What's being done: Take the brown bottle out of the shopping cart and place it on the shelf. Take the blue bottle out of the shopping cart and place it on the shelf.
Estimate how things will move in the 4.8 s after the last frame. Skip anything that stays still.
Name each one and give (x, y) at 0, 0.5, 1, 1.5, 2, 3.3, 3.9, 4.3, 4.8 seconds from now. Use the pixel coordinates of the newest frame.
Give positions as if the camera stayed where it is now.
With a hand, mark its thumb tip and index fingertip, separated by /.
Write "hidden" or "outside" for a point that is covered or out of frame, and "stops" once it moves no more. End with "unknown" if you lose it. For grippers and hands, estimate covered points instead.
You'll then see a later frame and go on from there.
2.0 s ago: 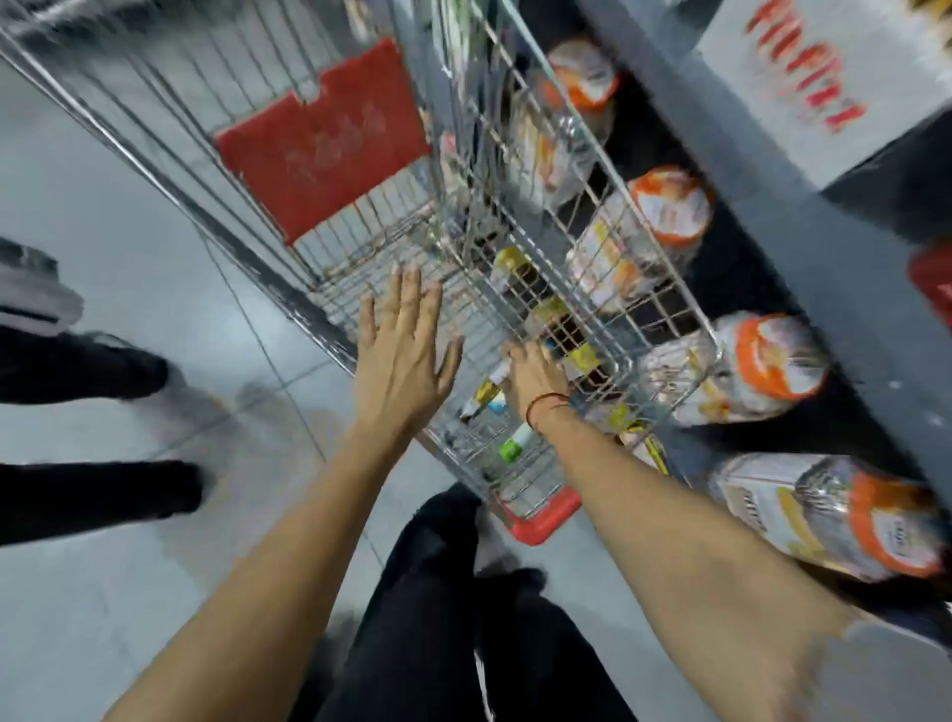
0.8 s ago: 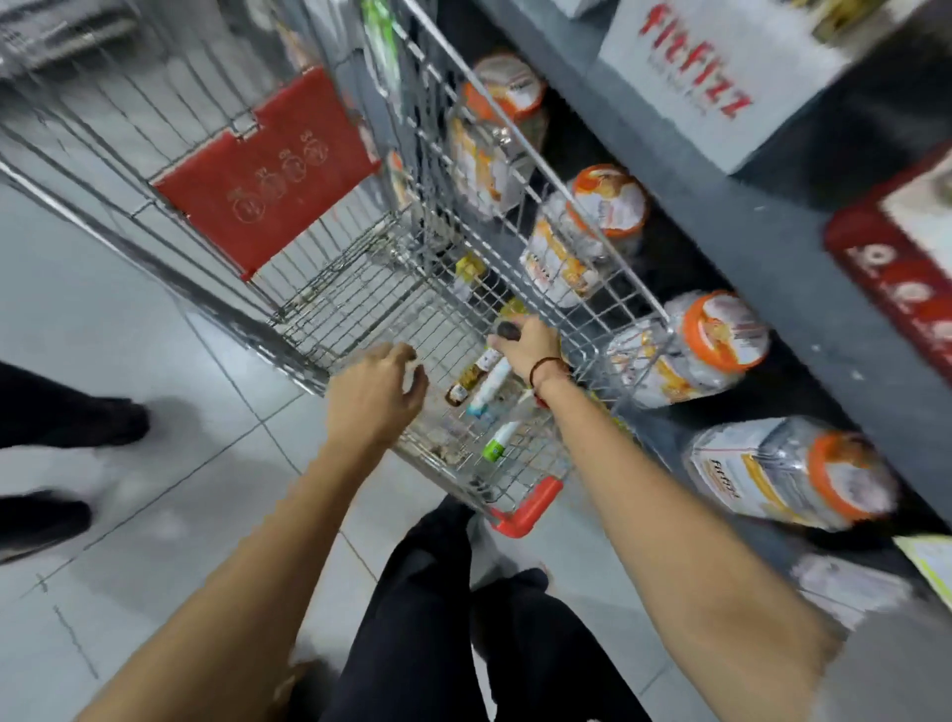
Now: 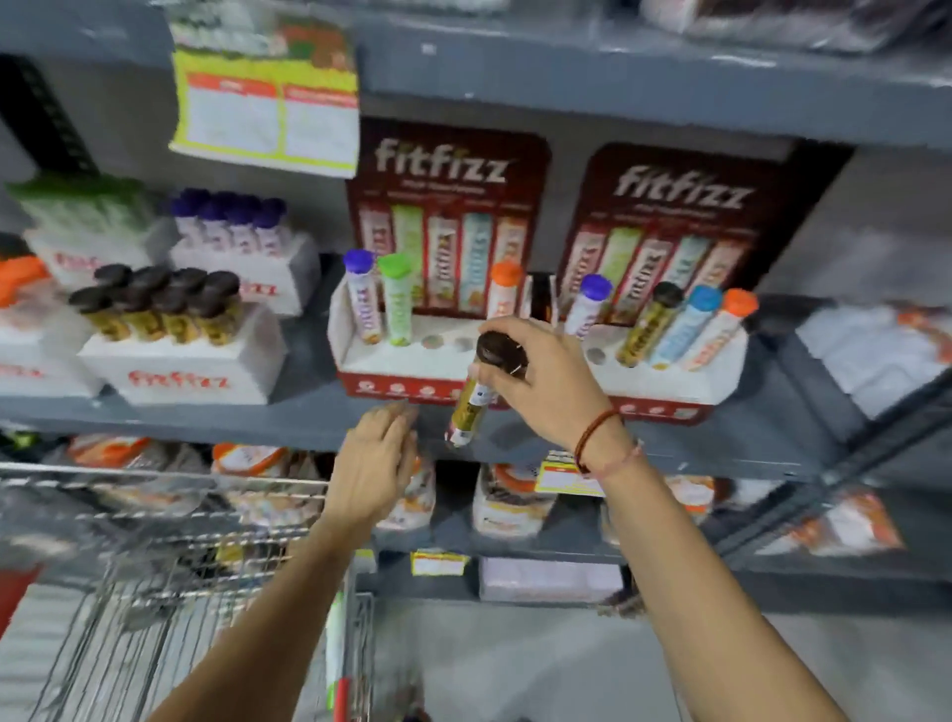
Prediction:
brown-capped gold tube bottle: (478, 392) (544, 364) (498, 342) (474, 318) (443, 297) (432, 298) hidden hidden hidden
left hand: (413, 435)/(411, 418) (470, 456)/(460, 422) (446, 453)/(440, 412) (446, 451)/(440, 408) (427, 455)/(411, 404) (324, 464)/(310, 429) (190, 716)/(176, 696) outside/(185, 716) outside
right hand: (470, 366)/(477, 332) (552, 335)/(538, 297) (496, 305)/(481, 285) (470, 274)/(466, 246) (445, 262)/(443, 239) (403, 318)/(400, 304) (271, 611)/(280, 603) (284, 595)/(298, 580) (267, 598)/(285, 578)

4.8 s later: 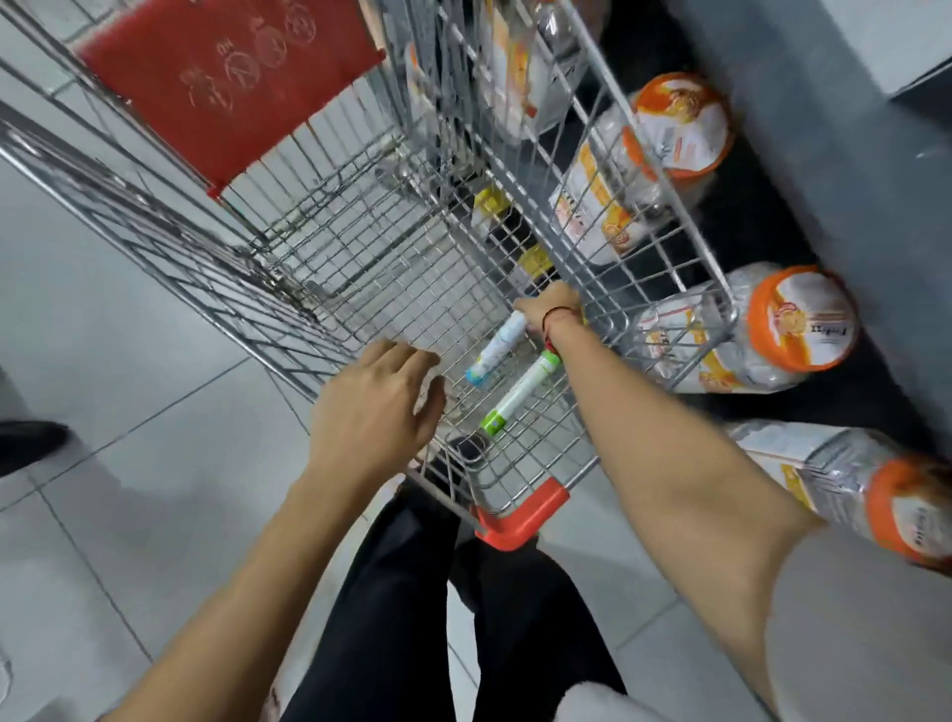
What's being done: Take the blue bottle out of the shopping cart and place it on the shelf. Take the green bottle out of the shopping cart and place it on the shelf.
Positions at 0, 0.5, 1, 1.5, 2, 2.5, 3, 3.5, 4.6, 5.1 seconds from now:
blue-capped tube bottle: (500, 344) (721, 286) outside outside outside outside outside stops
green-capped tube bottle: (521, 393) (521, 393) (521, 393) (521, 393) (521, 393) (521, 393) (521, 393) (521, 393) (513, 393) (559, 329)
left hand: (436, 384)/(430, 371) (569, 340)/(569, 296) outside outside (945, 488)/outside outside outside (564, 356)/(577, 317) (447, 400)/(444, 391) (455, 411)/(458, 392)
right hand: (515, 299)/(537, 296) (778, 232)/(811, 253) unknown

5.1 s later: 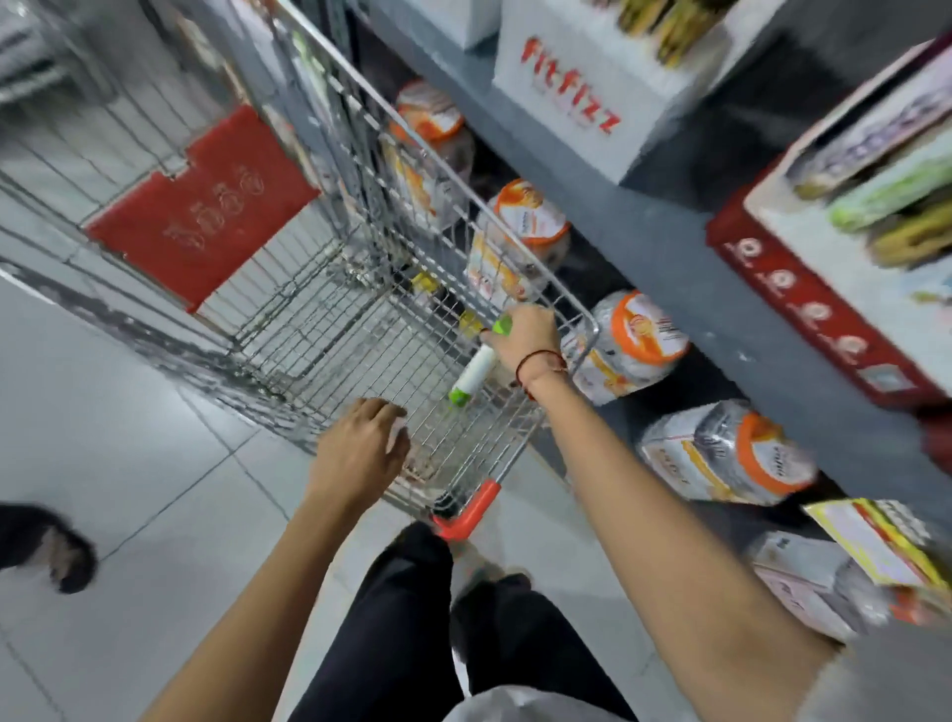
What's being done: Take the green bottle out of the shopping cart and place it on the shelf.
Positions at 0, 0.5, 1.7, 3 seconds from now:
green-capped tube bottle: (479, 365) (836, 341) outside outside
left hand: (402, 436)/(402, 421) (639, 391)/(667, 334) (808, 475)/(884, 416) (800, 472)/(881, 418)
right hand: (483, 329)/(502, 328) (871, 294)/(908, 267) outside outside

